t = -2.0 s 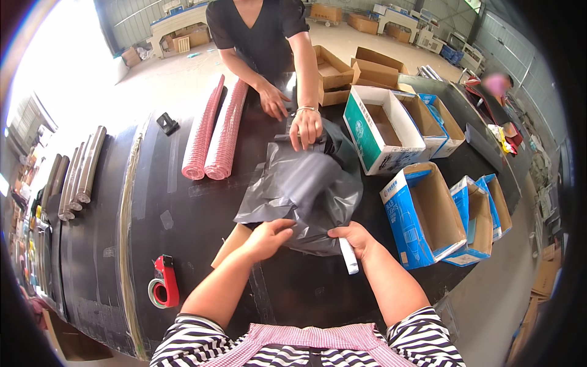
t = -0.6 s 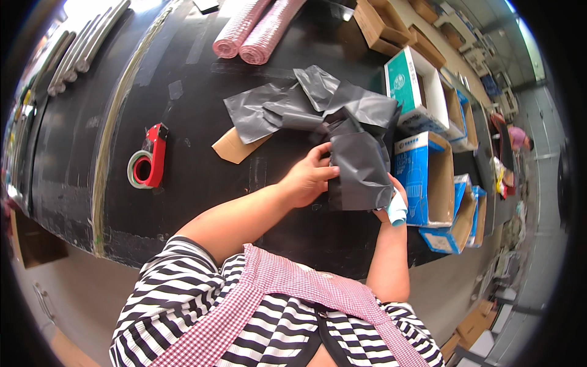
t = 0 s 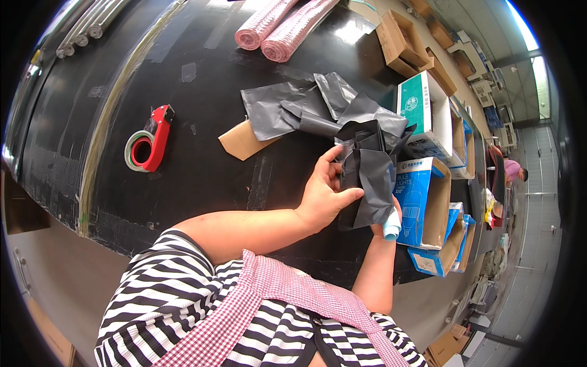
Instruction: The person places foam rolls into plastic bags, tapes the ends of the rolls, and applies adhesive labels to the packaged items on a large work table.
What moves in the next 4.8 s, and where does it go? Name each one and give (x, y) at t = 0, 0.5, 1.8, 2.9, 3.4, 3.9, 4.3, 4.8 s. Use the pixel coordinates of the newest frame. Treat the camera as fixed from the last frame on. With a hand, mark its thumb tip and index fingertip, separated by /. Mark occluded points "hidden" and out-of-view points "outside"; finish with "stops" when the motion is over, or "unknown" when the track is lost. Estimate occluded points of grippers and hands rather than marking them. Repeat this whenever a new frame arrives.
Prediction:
bundle of gray plastic bag offcuts: (347, 142) (334, 164) (340, 188) (300, 313) (250, 292) (285, 171) (271, 175) hidden
white label strip with blue backing: (392, 224) (366, 245) (351, 245) (289, 349) (263, 332) (233, 332) (217, 328) (238, 339)
left hand: (362, 191)/(340, 146) (280, 180)/(286, 171) (316, 236)/(321, 233) (282, 333)/(289, 318) (234, 299)/(235, 294) (261, 185)/(270, 173) (258, 203)/(263, 185) (218, 327)/(219, 326)
right hand: (392, 194)/(382, 184) (359, 217)/(353, 215) (356, 208)/(343, 208) (290, 329)/(295, 316) (278, 317)/(273, 309) (247, 320)/(244, 318) (228, 314)/(226, 313) (261, 328)/(254, 320)

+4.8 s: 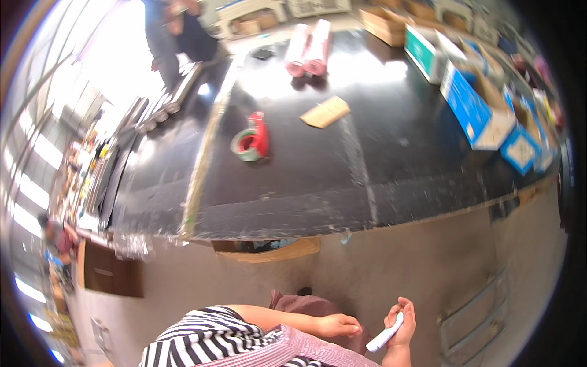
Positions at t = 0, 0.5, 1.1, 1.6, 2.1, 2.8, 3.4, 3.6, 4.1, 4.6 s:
white label strip with blue backing: (385, 333) (327, 230) (254, 199) (199, 207) (129, 229) (79, 239) (76, 226) (78, 217) (85, 195) (91, 194)
red tape dispenser: (251, 139) (251, 139) (251, 139) (262, 140) (179, 172) (131, 183) (130, 180) (131, 188) stops
left hand: (358, 329)/(359, 331) (237, 283)/(244, 276) (242, 216)/(245, 196) (193, 209)/(209, 215) (123, 234)/(133, 227) (80, 241)/(77, 234) (77, 226)/(74, 221) (79, 217)/(76, 213) (90, 202)/(88, 189) (92, 197)/(91, 195)
right hand: (411, 305)/(400, 301) (346, 180)/(324, 194) (268, 173)/(270, 176) (265, 165)/(266, 150) (187, 192)/(189, 185) (134, 193)/(137, 188) (134, 190)/(133, 187) (136, 200)/(134, 193) (80, 202)/(82, 193) (91, 196)/(89, 189)

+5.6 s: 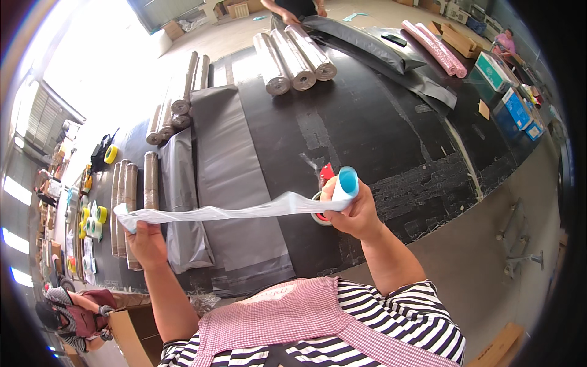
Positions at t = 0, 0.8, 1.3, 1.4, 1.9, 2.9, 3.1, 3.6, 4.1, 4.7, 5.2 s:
white label strip with blue backing: (243, 211) (229, 241) (187, 273) (182, 272) (172, 294) (126, 293) (117, 291) (104, 264) (112, 246) (106, 238) (108, 237)
left hand: (142, 221)/(129, 208) (207, 246)/(193, 243) (139, 274)/(133, 277) (132, 279)/(126, 280) (113, 307)/(111, 301) (106, 317)/(105, 311) (104, 323)/(103, 321) (92, 298)/(91, 294) (102, 272)/(102, 269) (105, 260)/(108, 256) (110, 256)/(111, 259)
right hand: (326, 214)/(325, 190) (261, 257)/(245, 223) (271, 269)/(261, 259) (268, 271)/(259, 262) (236, 281)/(227, 275) (152, 268)/(149, 256) (141, 251)/(140, 241) (140, 196)/(142, 195) (131, 186)/(132, 180) (104, 242)/(104, 245) (112, 242)/(115, 239)

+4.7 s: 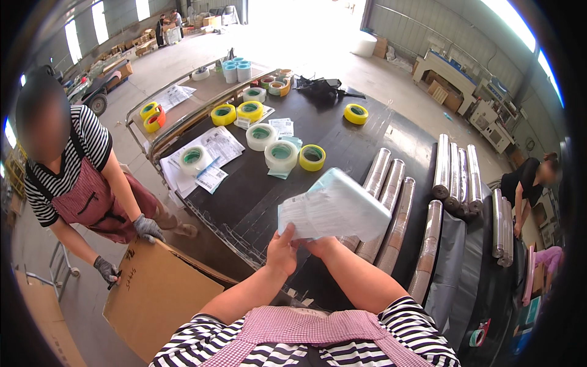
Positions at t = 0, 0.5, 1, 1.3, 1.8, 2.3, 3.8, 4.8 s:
white label strip with blue backing: (332, 211) (297, 190) (287, 201) (279, 203) (277, 209) (284, 202) (278, 190) (314, 178)
yellow tape roll: (312, 158) (312, 158) (312, 158) (316, 161) (305, 180) (342, 175) (346, 166) (350, 172)
left hand: (288, 224)/(291, 220) (272, 210)/(262, 211) (268, 219)/(240, 210) (257, 223)/(232, 209) (259, 223)/(254, 215) (255, 223)/(248, 213) (272, 200)/(264, 187) (307, 185)/(298, 164)
right hand: (317, 207)/(303, 204) (308, 210)/(306, 206) (333, 165)/(325, 158) (325, 169)/(321, 164) (312, 198)/(313, 191) (344, 186)/(342, 181) (313, 213)/(313, 197) (352, 181)/(350, 180)

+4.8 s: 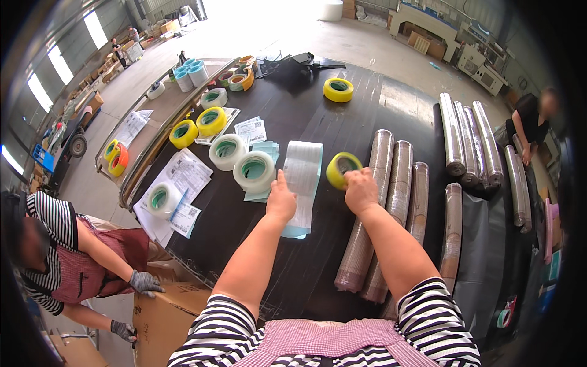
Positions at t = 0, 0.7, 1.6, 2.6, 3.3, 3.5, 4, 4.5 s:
white label strip with blue backing: (302, 186) (309, 175) stops
red tape dispenser: (506, 314) (506, 314) (506, 314) (499, 329) (494, 339) (496, 334) (489, 308) (469, 312)
yellow tape roll: (344, 171) (315, 166) stops
crumpled scrap of clear tape: hidden hidden hidden (526, 301) (502, 318) (504, 319) (347, 350) (312, 329)
left hand: (295, 195)/(280, 172) (303, 227)/(303, 205) (338, 268)/(335, 227) (496, 330)/(489, 324) (487, 302)/(484, 305) (486, 311)/(487, 309) (332, 351)/(330, 348) (297, 324)/(297, 325)
right hand: (349, 182)/(347, 180) (360, 221)/(361, 203) (488, 330)/(494, 328) (495, 330)/(510, 315) (484, 342)/(494, 334) (484, 338)/(493, 328) (491, 306)/(500, 287) (474, 308)/(477, 289)

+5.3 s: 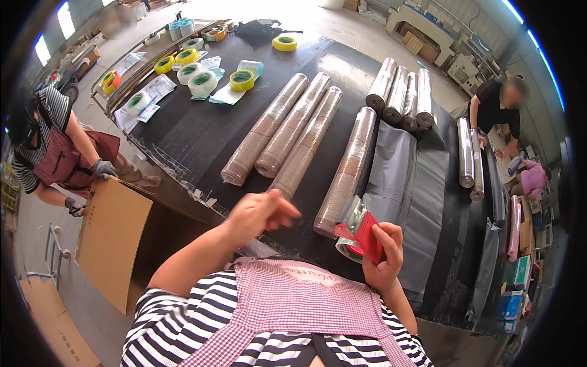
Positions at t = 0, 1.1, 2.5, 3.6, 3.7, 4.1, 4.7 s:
red tape dispenser: (360, 235) (332, 256) (420, 268) stops
strip of clear tape: hidden (320, 182) (337, 173) (306, 180) (306, 181) (314, 183) (380, 161)
left hand: (282, 193)/(291, 212) (319, 152)/(318, 156) (323, 144)/(320, 144) (295, 165)/(296, 165) (296, 166)/(298, 166) (326, 163)/(322, 163) (392, 139)/(389, 135)
right hand: (367, 246)/(372, 226) (325, 279)/(336, 252) (315, 219)/(344, 218) (316, 239)/(362, 230) (315, 241)/(361, 233) (344, 217)/(330, 188) (380, 183)/(383, 182)

